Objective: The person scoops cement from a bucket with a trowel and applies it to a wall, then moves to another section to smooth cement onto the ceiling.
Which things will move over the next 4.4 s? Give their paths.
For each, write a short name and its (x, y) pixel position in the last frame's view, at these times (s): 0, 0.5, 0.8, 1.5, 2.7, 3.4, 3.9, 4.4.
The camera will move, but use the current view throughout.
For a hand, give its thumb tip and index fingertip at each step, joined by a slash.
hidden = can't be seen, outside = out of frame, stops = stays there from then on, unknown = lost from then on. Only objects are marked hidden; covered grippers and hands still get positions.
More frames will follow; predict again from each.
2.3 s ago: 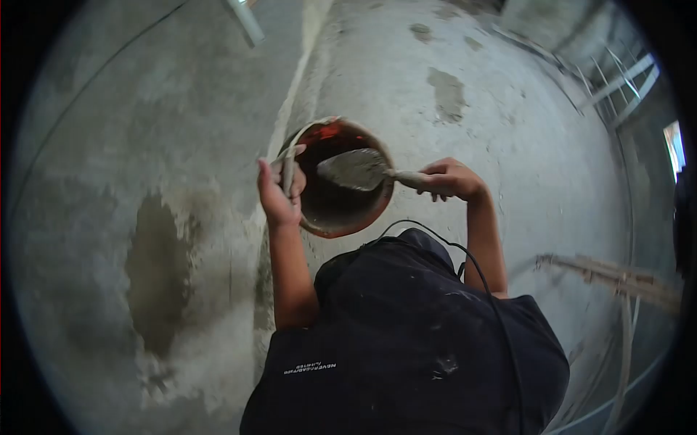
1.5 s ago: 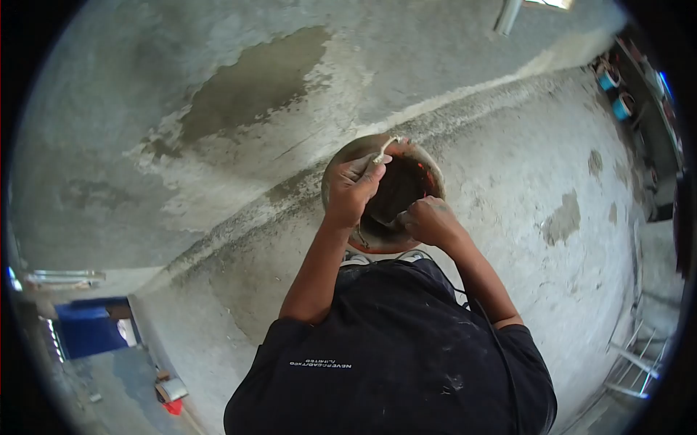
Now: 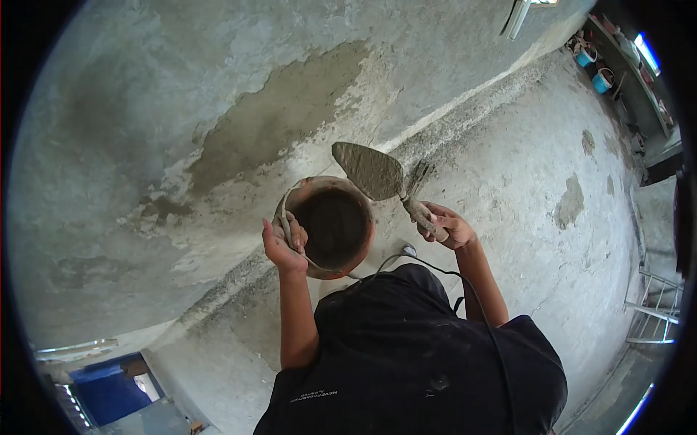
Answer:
cement-stained orange bucket: (325, 227) (295, 210) (283, 205) (298, 182) (267, 177) (275, 180) (253, 185) (252, 184)
pointed masonry trowel: (390, 186) (376, 120) (363, 93) (357, 86) (293, 182) (288, 216) (275, 213) (292, 186)
left hand: (259, 219)/(292, 217) (242, 199)/(266, 203) (233, 195)/(253, 200) (238, 178)/(256, 186) (237, 187)/(254, 182) (303, 212)/(313, 206) (288, 195)/(293, 206) (282, 193)/(290, 204)
right hand: (433, 216)/(413, 205) (385, 154)/(387, 147) (356, 119)/(371, 117) (338, 113)/(359, 111) (310, 203)/(310, 187) (303, 236)/(301, 219) (299, 234)/(300, 221) (317, 209)/(311, 194)

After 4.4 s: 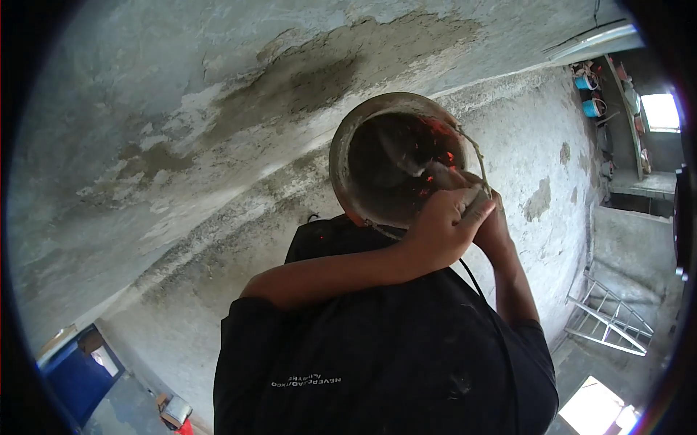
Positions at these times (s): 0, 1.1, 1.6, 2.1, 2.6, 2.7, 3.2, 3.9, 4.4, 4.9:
cement-stained orange bucket: (397, 162) (419, 168) (418, 168) (407, 179) (407, 196) (407, 197) (403, 177) (406, 141) (378, 156) (370, 147)
pointed masonry trowel: (415, 167) (419, 199) (424, 201) (416, 208) (429, 210) (434, 209) (436, 197) (480, 91) (419, 64) (438, 55)
left hand: (488, 205)/(479, 214) (499, 231)/(486, 244) (503, 228)/(489, 240) (498, 231)/(483, 241) (429, 140)/(444, 164) (414, 127)/(437, 151) (392, 94)/(422, 122) (358, 112)/(381, 125) (337, 130)/(359, 144) (321, 128)/(345, 145)
right hand: (454, 206)/(447, 187) (448, 227)/(443, 206) (461, 222)/(459, 199) (469, 217)/(461, 203) (472, 234)/(456, 226) (475, 240)/(458, 231) (457, 259)/(440, 233) (478, 131)/(474, 121) (394, 97)/(416, 92) (410, 74)/(431, 78)

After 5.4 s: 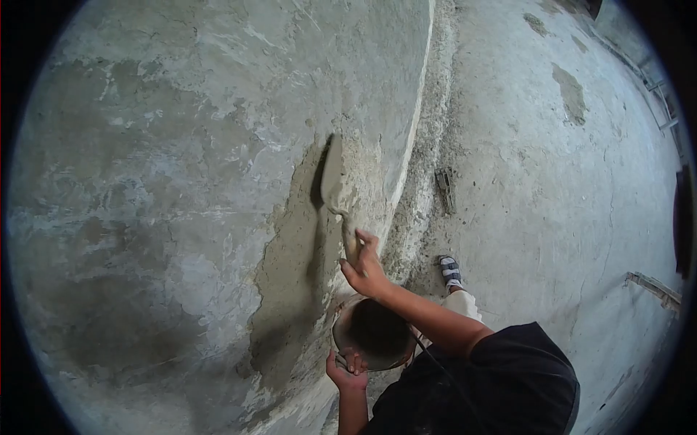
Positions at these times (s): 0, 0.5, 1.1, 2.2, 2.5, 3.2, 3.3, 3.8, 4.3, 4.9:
cement-stained orange bucket: (374, 332) (374, 333) (373, 330) (379, 329) (383, 327) (415, 303) (424, 302) (394, 309) (386, 316) (387, 310)
pointed masonry trowel: (334, 203) (350, 204) (335, 201) (342, 201) (364, 216) (451, 306) (436, 298) (435, 319) (425, 331) (458, 284)
left hand: (330, 351)/(350, 352) (331, 351)/(352, 355) (334, 350)/(351, 351) (338, 346)/(355, 346) (341, 341)/(360, 339) (371, 325)/(389, 336) (382, 327)/(400, 340) (437, 335)/(443, 348) (442, 319)/(450, 327) (345, 324)/(371, 326)
right hand: (343, 264)/(360, 234) (355, 260)/(372, 233) (355, 263)/(367, 232) (363, 260)/(369, 231) (383, 260)/(386, 236) (493, 295)/(481, 287) (465, 294)/(456, 288) (467, 311)/(457, 305) (461, 314)/(460, 309) (501, 291)/(487, 280)

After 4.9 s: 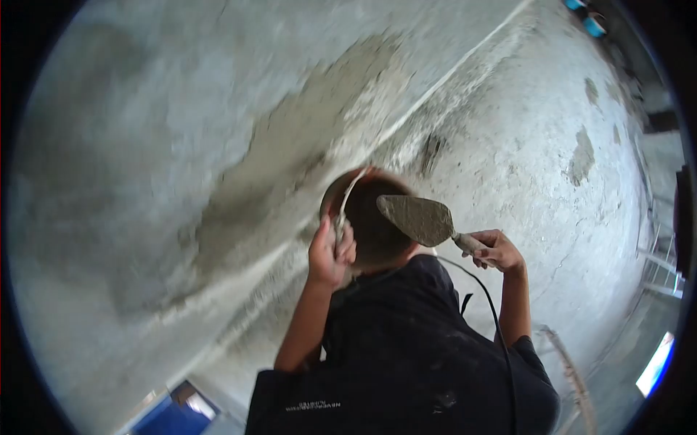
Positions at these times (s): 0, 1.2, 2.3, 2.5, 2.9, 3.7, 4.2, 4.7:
cement-stained orange bucket: (370, 220) (341, 236) (344, 236) (346, 238) (348, 239) (351, 245) stops
pointed masonry trowel: (438, 229) (375, 111) (378, 108) (363, 96) (383, 97) (367, 115) (372, 114) (381, 107)
left hand: (321, 217)/(346, 229) (272, 239)/(296, 247) (281, 236)/(305, 247) (285, 238)/(310, 247) (285, 243)/(310, 252) (290, 245)/(314, 255) stops
right hand: (476, 254)/(463, 240) (361, 159)/(384, 147) (369, 156)/(391, 141) (351, 146)/(375, 130) (368, 137)/(390, 126) (359, 164)/(379, 143) (364, 159)/(385, 141) (369, 154)/(389, 137)

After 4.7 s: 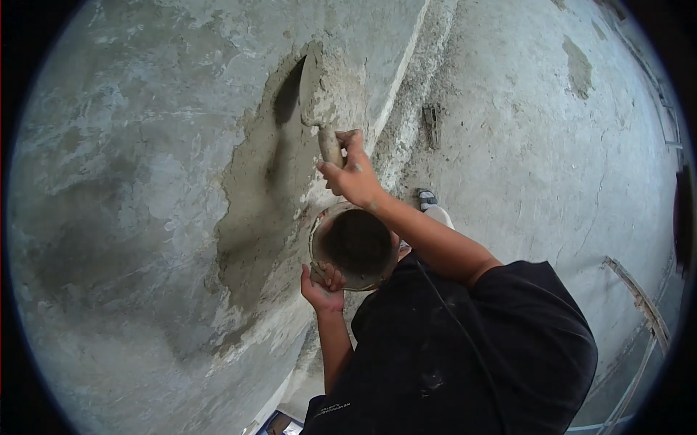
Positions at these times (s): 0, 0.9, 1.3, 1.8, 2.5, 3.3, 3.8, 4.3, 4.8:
cement-stained orange bucket: (354, 246) (358, 247) (357, 250) (344, 284) (360, 394) (373, 400) (359, 388) (360, 382) (357, 339)
pointed masonry trowel: (315, 119) (319, 133) (319, 105) (383, 174) (396, 358) (406, 368) (413, 352) (401, 349) (385, 241)
left hand: (301, 265)/(323, 269) (307, 265)/(327, 268) (307, 269)/(327, 274) (299, 301)/(318, 300) (343, 398)/(352, 383) (355, 399)/(366, 387) (316, 395)/(330, 379) (315, 386)/(330, 372) (307, 347)/(323, 332)
right hand: (322, 165)/(338, 140) (339, 179)/(347, 150) (330, 152)/(341, 125) (413, 210)/(409, 187) (426, 354)/(411, 350) (428, 367)/(421, 358) (453, 363)/(437, 347) (444, 368)/(429, 351) (413, 270)/(404, 260)

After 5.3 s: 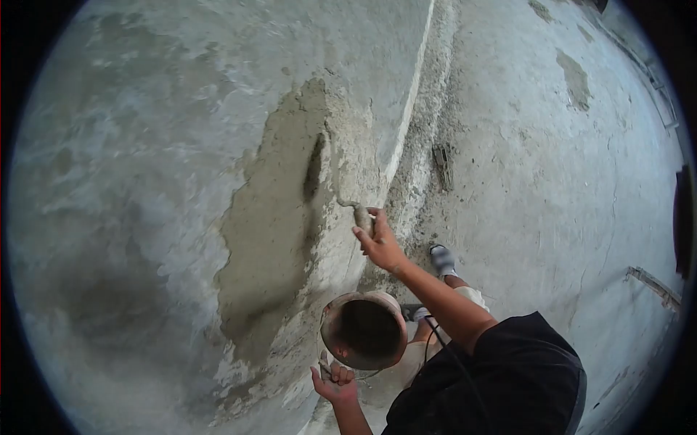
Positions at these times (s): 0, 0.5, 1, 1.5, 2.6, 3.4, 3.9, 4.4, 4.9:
cement-stained orange bucket: (364, 330) (359, 320) (360, 314) (360, 313) (366, 312) (345, 361) (337, 431) outside outside
pointed masonry trowel: (341, 196) (337, 212) (340, 184) (334, 179) (327, 176) (413, 218) (429, 335) outside outside
left hand: (310, 368)/(324, 352) (306, 352)/(322, 338) (306, 346)/(322, 333) (308, 343)/(324, 332) (313, 343)/(329, 331) (297, 388)/(307, 371) outside/(317, 433) outside outside
right hand: (356, 229)/(367, 212) (341, 244)/(356, 231) (344, 216)/(359, 205) (340, 213)/(355, 203) (335, 211)/(348, 196) (413, 247)/(422, 233) (471, 360)/(470, 335) outside outside

